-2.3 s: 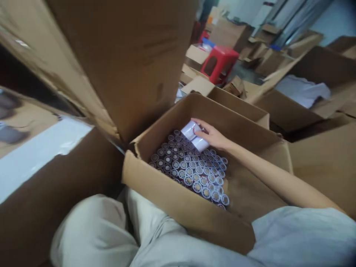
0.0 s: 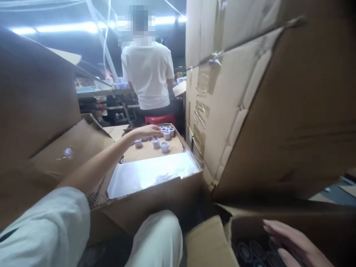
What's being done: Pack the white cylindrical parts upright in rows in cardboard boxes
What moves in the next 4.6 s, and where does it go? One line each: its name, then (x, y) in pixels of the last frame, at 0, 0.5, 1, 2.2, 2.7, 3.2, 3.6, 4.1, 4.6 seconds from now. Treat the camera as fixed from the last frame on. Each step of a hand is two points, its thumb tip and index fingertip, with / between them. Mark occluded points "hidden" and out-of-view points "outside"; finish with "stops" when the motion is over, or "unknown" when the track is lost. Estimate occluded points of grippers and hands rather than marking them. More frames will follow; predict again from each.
bunch of white cylindrical parts: (139, 143) (136, 140) (131, 140) (134, 152) (162, 179) (207, 221) outside outside outside
bunch of white cylindrical parts: (156, 143) (152, 139) (162, 137) (152, 130) (276, 199) outside outside hidden hidden
left hand: (163, 136)/(160, 138) (140, 143)/(134, 139) (136, 144)/(129, 137) (138, 152)/(137, 147) unknown

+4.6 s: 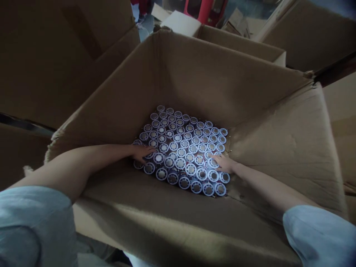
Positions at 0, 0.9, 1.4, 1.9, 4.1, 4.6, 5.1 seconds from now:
bunch of white cylindrical parts: (215, 162) (205, 154) (203, 151) (186, 137) hidden hidden hidden
right hand: (216, 169)/(209, 157) (204, 160)/(202, 148) (202, 158)/(202, 146) (183, 144)/(187, 132) unknown

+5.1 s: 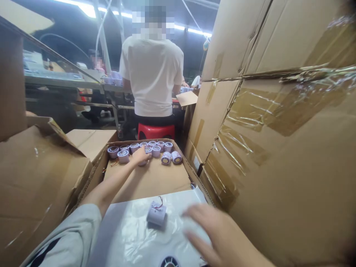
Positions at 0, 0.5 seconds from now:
right hand: (183, 226)/(177, 214) (159, 161)/(159, 156)

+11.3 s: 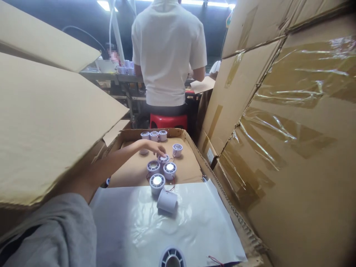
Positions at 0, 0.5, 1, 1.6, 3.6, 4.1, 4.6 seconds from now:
bunch of white cylindrical parts: (177, 151) (177, 151) (177, 151) (176, 150) (218, 216) hidden hidden
left hand: (165, 156)/(165, 156) (145, 147)/(142, 138) (154, 138)/(144, 130) (153, 141)/(150, 134) unknown

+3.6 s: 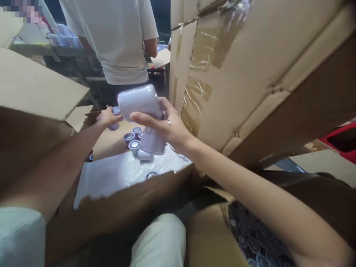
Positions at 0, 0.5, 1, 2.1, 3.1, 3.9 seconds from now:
bunch of white cylindrical parts: hidden hidden outside (233, 226) (231, 224) (252, 241)
bunch of white cylindrical parts: (145, 115) outside outside (254, 251) (265, 254) (254, 262)
right hand: (141, 127)/(149, 112) outside outside (250, 261)/(254, 243) (262, 260)/(261, 245) outside/(248, 252)

